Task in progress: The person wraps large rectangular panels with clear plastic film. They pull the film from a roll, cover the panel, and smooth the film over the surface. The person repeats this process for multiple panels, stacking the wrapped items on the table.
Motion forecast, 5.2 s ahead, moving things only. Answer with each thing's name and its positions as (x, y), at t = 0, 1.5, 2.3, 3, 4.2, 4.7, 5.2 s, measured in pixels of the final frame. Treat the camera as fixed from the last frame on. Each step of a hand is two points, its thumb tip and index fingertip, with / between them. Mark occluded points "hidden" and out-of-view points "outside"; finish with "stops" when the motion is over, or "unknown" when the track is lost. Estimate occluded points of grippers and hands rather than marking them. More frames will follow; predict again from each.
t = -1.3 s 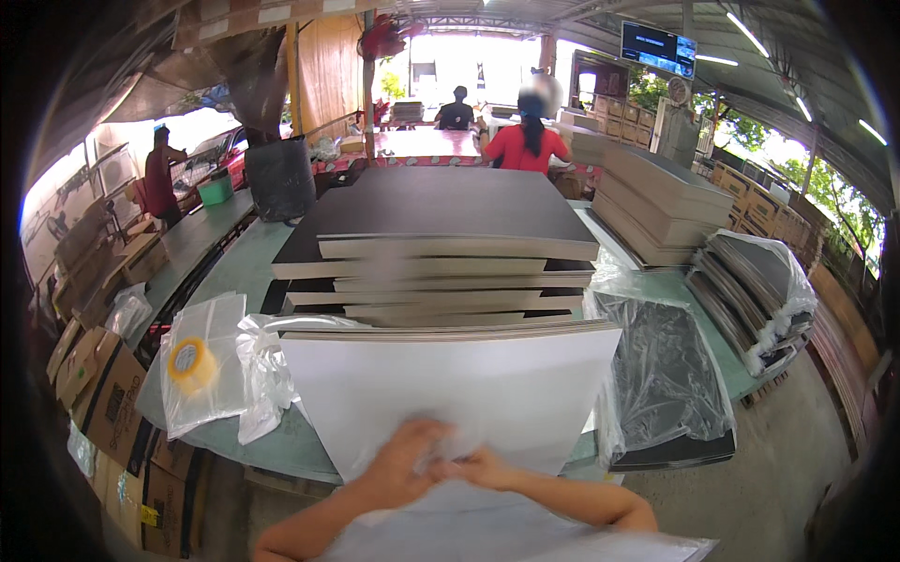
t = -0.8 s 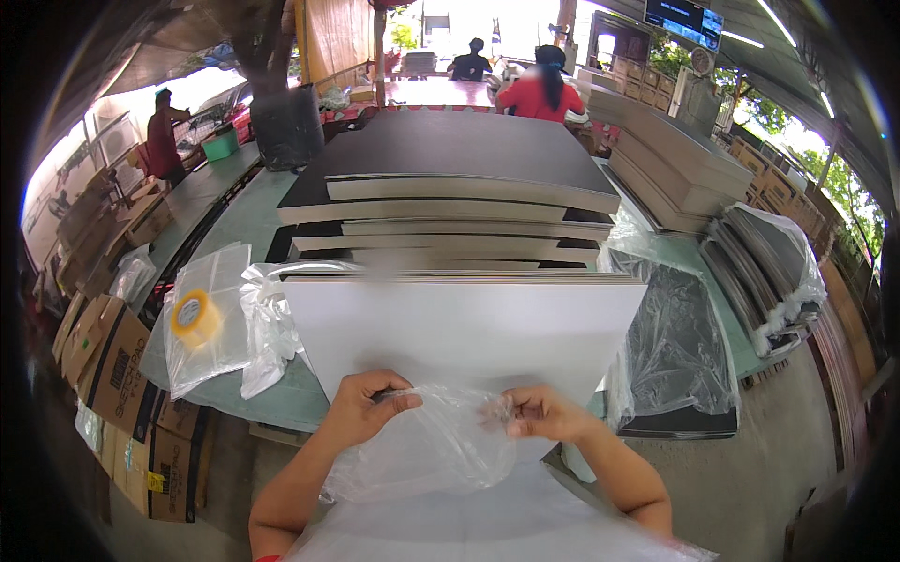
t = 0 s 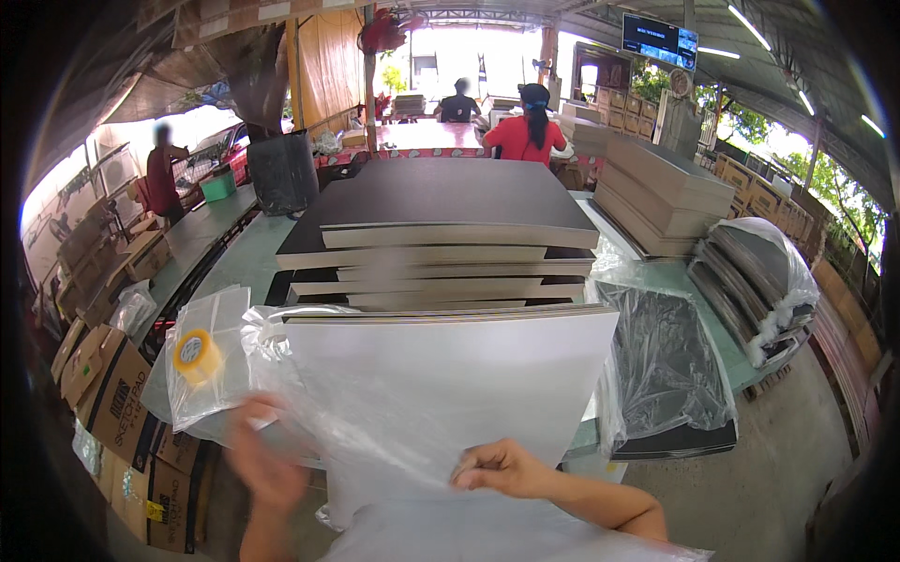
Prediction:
white-and-black panel: (450, 393) (450, 393) (450, 393) (451, 452) (441, 557) (437, 551) (438, 541)
clear plastic bag: (359, 443) (527, 458) (374, 390) (451, 451) (424, 558) (421, 553) (423, 543)
clear plastic bag: (270, 344) (270, 344) (270, 344) (270, 344) (270, 344) (262, 369) (278, 306)
left hand: (330, 445)/(322, 434) (383, 549)/(380, 538) (226, 365)/(219, 338) (316, 474)/(322, 465) (316, 418)/(308, 417) (309, 346)/(301, 346) (257, 272)/(240, 259)
right hand: (470, 471)/(473, 479) (615, 410)/(610, 400) (601, 389)/(582, 346) (559, 472)/(550, 459) (507, 518)/(502, 509) (513, 518)/(509, 504) (512, 517)/(510, 504)

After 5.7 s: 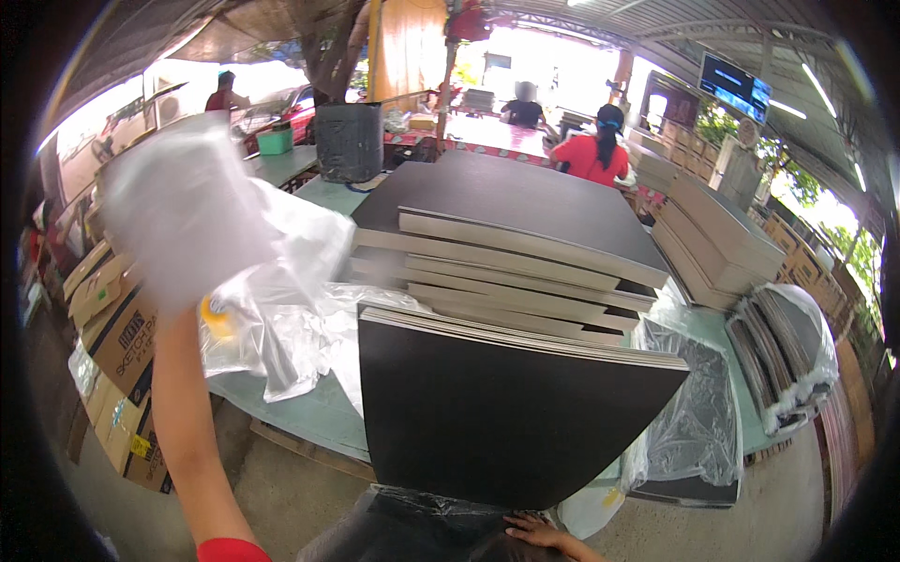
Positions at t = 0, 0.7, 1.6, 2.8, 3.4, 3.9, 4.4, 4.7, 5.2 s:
white-and-black panel: (443, 537) outside stops
clear plastic bag: (429, 531) outside stops
clear plastic bag: (225, 232) (489, 477) (438, 469) (512, 487) (500, 502) (500, 466) (435, 465) (430, 455) (425, 456)
left hand: (217, 204)/(216, 186) (433, 448)/(426, 442) (497, 497)/(498, 458) (200, 424)/(189, 411) (480, 481)/(476, 481) (222, 454)/(219, 451) (468, 494)/(456, 481) (504, 493)/(494, 488) (523, 504)/(511, 494)
right hand: (508, 532)/(506, 519) (578, 470)/(556, 457) (500, 476)/(512, 485) (647, 442)/(633, 439) (566, 458)/(539, 467) (674, 426)/(661, 421) (547, 485)/(537, 487) (533, 471)/(518, 477) (524, 478)/(510, 479)

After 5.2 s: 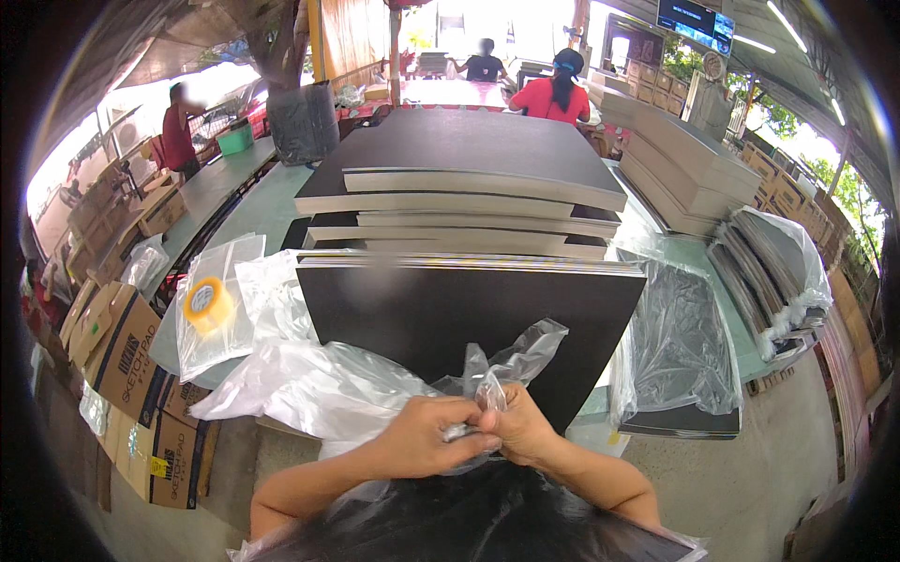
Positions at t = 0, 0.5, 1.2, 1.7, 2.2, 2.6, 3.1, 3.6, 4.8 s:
white-and-black panel: (464, 351) (464, 351) (464, 351) (464, 351) (464, 351) (464, 351) (464, 351) (454, 411) (464, 487)
clear plastic bag: (373, 393) (340, 377) (476, 462) (447, 460) (493, 396) (453, 441) (397, 335) (422, 390) (464, 487)
left hand: (490, 443)/(477, 434) (451, 455)/(446, 424) (402, 455)/(411, 454) (336, 388)/(334, 378) (371, 458)/(374, 447) (335, 475)/(330, 464) (287, 315)/(289, 263) (275, 373)/(278, 327) (311, 478)/(322, 468)
right hand: (484, 414)/(475, 418) (489, 471)/(480, 458) (578, 470)/(541, 499) (605, 518)/(597, 506) (611, 387)/(608, 359) (607, 406)/(605, 396) (645, 317)/(636, 266) (693, 393)/(681, 364) (677, 514)/(631, 527)

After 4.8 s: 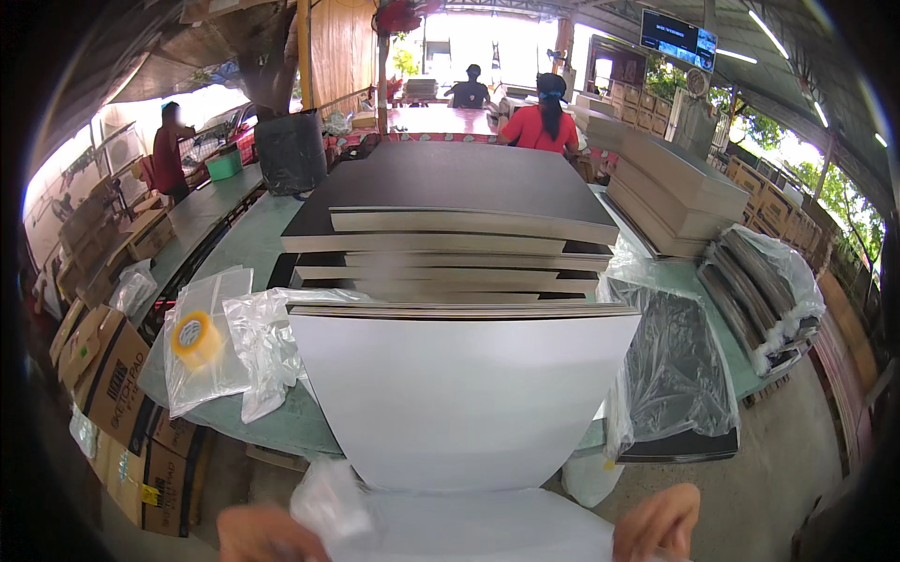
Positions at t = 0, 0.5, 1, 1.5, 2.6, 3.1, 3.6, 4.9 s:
white-and-black panel: (464, 531) (463, 533) (465, 559) stops
clear plastic bag: (464, 531) (463, 531) (465, 561) stops
clear plastic bag: hidden hidden (417, 484) (443, 482) (450, 500) (411, 484) (431, 505) (466, 487)
left hand: (309, 522)/(320, 511) (435, 480)/(436, 476) (367, 432)/(365, 425) (416, 447)/(403, 445) (475, 481)/(459, 474) (434, 472)/(411, 464) (472, 472)/(455, 461) (372, 488)/(388, 482)
right hand: (678, 539)/(632, 554) (494, 514)/(484, 502) (472, 482)/(461, 465) (498, 466)/(498, 460) (481, 450)/(479, 464) (486, 451)/(467, 465) (485, 449)/(485, 459) (557, 558)/(534, 544)

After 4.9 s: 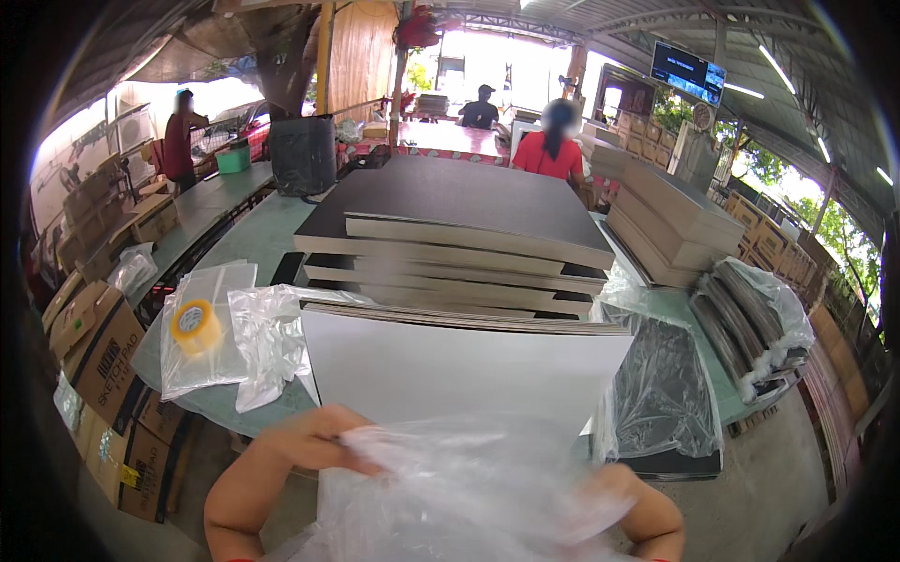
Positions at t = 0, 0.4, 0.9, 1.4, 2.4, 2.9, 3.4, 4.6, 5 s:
white-and-black panel: (458, 391) (458, 391) (458, 391) (458, 391) (399, 537) (443, 544) (459, 555) stops
clear plastic bag: (457, 485) (428, 497) (443, 477) (390, 374) (390, 536) (441, 533) (459, 555) stops
clear plastic bag: hidden (279, 474) (279, 474) (279, 474) (279, 474) (279, 474) (408, 458) (466, 490) (463, 479)
left hand: (369, 482)/(384, 476) (344, 438)/(341, 428) (324, 487)/(307, 474) (258, 354)/(263, 306) (353, 502)/(350, 492) (408, 544)/(417, 536) (418, 433)/(413, 386) (421, 456)/(423, 447) (446, 461)/(444, 436)
right hand: (543, 557)/(519, 545) (615, 539)/(602, 536) (581, 499)/(584, 491) (611, 373)/(609, 332) (532, 493)/(535, 494) (494, 548)/(476, 545) (443, 460)/(431, 441) (469, 485)/(456, 445) (478, 451)/(468, 446)

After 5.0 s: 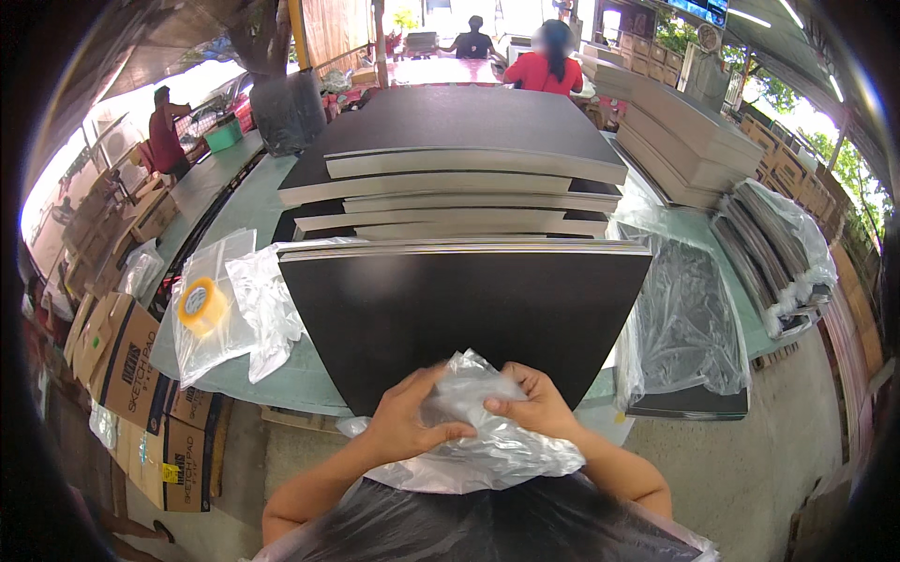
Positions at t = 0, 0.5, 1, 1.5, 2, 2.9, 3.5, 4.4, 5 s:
clear plastic bag: (471, 436) (408, 434) (407, 416) (380, 422) (425, 406) (414, 394) (450, 414) (421, 399) (353, 398)
left hand: (459, 411)/(457, 382) (306, 358)/(317, 350) (338, 370)/(352, 349) (333, 359)/(324, 332) (434, 429)/(416, 398) (468, 425)/(466, 386) (197, 465)/(187, 466) (299, 372)/(290, 356) (420, 451)/(396, 397)
right hand: (493, 399)/(484, 392) (534, 431)/(534, 385) (480, 438)/(464, 406) (492, 402)/(493, 401) (516, 390)/(492, 382) (494, 404)/(490, 411) (618, 359)/(607, 358) (517, 404)/(517, 420) (539, 478)/(532, 463)

